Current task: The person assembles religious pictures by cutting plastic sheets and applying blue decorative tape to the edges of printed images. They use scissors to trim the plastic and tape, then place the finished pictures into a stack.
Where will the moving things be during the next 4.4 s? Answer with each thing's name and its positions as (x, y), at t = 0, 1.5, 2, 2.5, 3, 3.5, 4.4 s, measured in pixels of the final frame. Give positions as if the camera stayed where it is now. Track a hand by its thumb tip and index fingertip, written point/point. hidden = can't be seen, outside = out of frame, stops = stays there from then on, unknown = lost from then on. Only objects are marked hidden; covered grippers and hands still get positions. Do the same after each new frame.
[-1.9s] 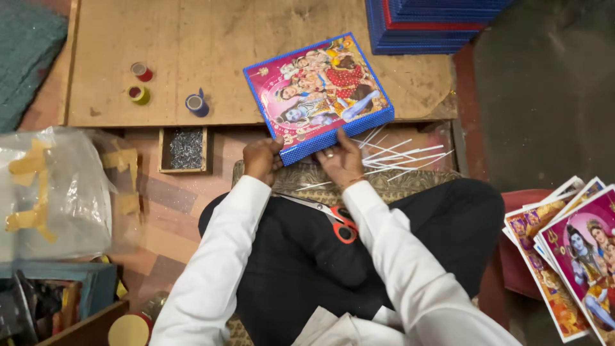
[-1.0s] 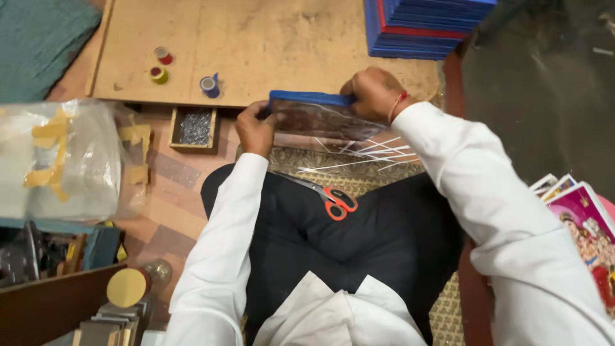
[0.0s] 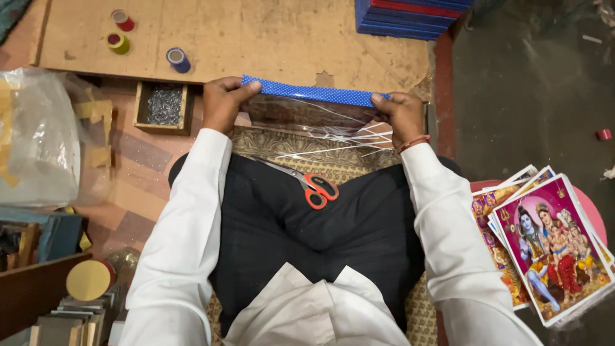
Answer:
blue-edged deity picture: (312, 106) (312, 103) (310, 103) (316, 109) (313, 107) (313, 98) (320, 137)
left hand: (254, 85)/(252, 89) (270, 68)/(263, 73) (264, 74)/(259, 79) (304, 95)/(300, 88) (261, 93)/(254, 82) (258, 69)/(246, 57) (236, 52)/(248, 58)
right hand: (375, 97)/(376, 103) (327, 110)/(316, 94) (324, 95)/(318, 85) (317, 102)/(312, 90) (369, 105)/(371, 99) (369, 87)/(385, 68) (417, 87)/(415, 81)

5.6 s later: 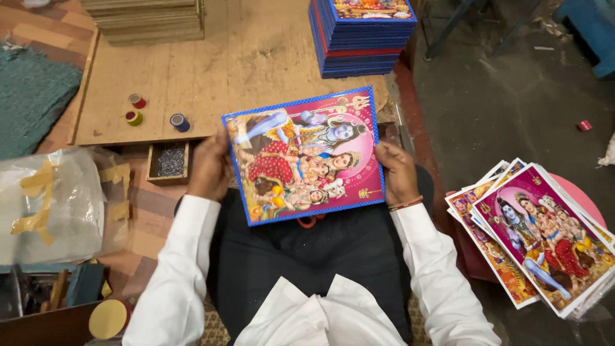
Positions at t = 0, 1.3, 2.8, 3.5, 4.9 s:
blue-edged deity picture: (306, 156) (300, 168) outside outside (374, 7)
left hand: (220, 133)/(236, 135) (242, 114)/(244, 112) outside (340, 45)/(330, 24) (275, 180)/(272, 173)
right hand: (379, 147)/(368, 142) (350, 203)/(345, 207) (400, 36)/outside (396, 45)/(409, 17) (383, 89)/(386, 82)

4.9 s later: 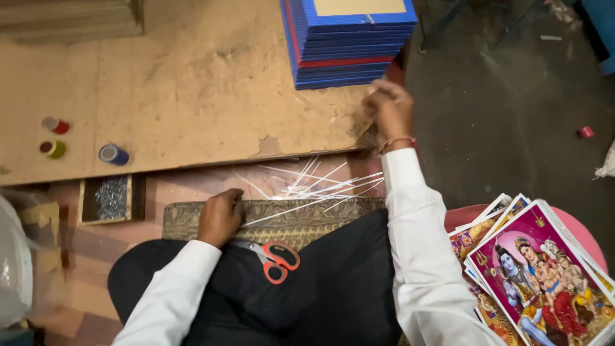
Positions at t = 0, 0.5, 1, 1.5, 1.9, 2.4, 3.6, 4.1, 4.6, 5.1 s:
left hand: (245, 199)/(242, 190) (284, 195)/(284, 188) (307, 187)/(308, 187) (314, 190)/(313, 189) stops
right hand: (370, 93)/(373, 83) (339, 119)/(336, 103) (344, 107)/(326, 86) (349, 109)/(334, 70) (351, 110)/(338, 69) (349, 106)/(341, 63) (346, 94)/(340, 46) (348, 88)/(343, 39) (346, 81)/(348, 29) (348, 79)/(355, 25)

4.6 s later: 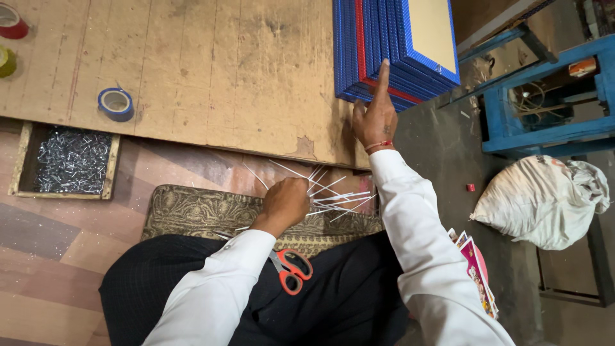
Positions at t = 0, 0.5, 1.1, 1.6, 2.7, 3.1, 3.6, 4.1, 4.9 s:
blue tape roll: (115, 104) (115, 104) (115, 104) (115, 104) (33, 77) (55, 83) stops
left hand: (306, 198)/(301, 195) (306, 198)/(301, 194) (289, 181)/(289, 181) (275, 165)/(272, 159) (24, 85)/(10, 69) outside outside unknown
right hand: (360, 101)/(392, 60) (364, 100)/(399, 60) (320, 182)/(320, 170) (349, 138)/(347, 135) (313, 131)/(318, 120) (304, 140)/(308, 128) (301, 147)/(306, 134) (301, 128)/(305, 111) (274, 161)/(275, 153)

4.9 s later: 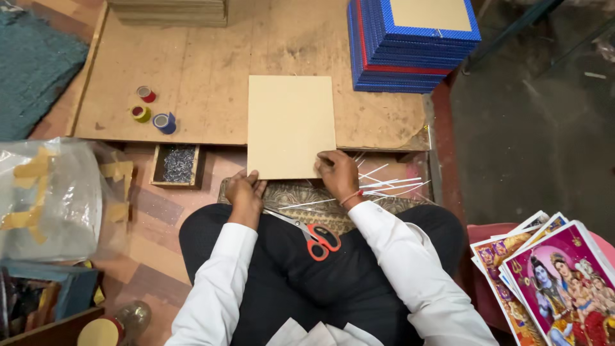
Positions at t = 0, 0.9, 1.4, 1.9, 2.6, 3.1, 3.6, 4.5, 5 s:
left hand: (253, 174)/(250, 167) (378, 220)/(382, 201) (387, 243)/(389, 216) (394, 234)/(400, 232) (385, 244)/(402, 224) (388, 252)/(405, 225) (384, 252)/(402, 226) (389, 233)/(401, 224) (395, 244)/(402, 222)
right hand: (318, 162)/(320, 156) (462, 209)/(383, 177) (496, 231)/(407, 181) (509, 240)/(428, 187) (513, 249)/(440, 181) (523, 268)/(443, 188) (529, 283)/(439, 192) (520, 273)/(428, 185) (512, 249)/(426, 179)

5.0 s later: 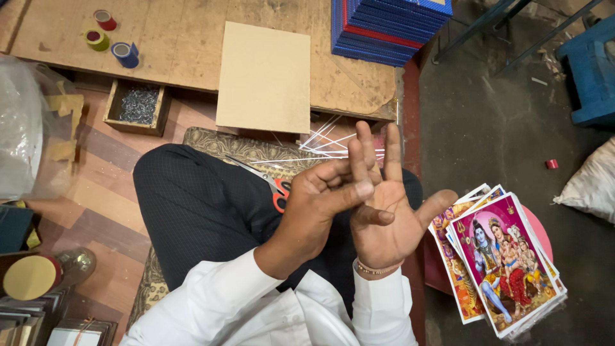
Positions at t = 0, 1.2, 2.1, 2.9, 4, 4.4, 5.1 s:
magenta deity print: (505, 262) (505, 262) (505, 262) (505, 262) (505, 262) (504, 261) (574, 223)
left hand: (361, 184)/(369, 167) (359, 190)/(371, 165) (360, 189)/(362, 162) (339, 155)/(356, 164) (245, 170)/(239, 167) (250, 177)/(248, 158) (328, 232)/(329, 202)
right hand: (462, 194)/(394, 128) (468, 205)/(399, 128) (462, 189)/(396, 127) (452, 181)/(388, 125) (424, 238)/(430, 234) (461, 283)/(470, 274) (512, 262)/(514, 259)

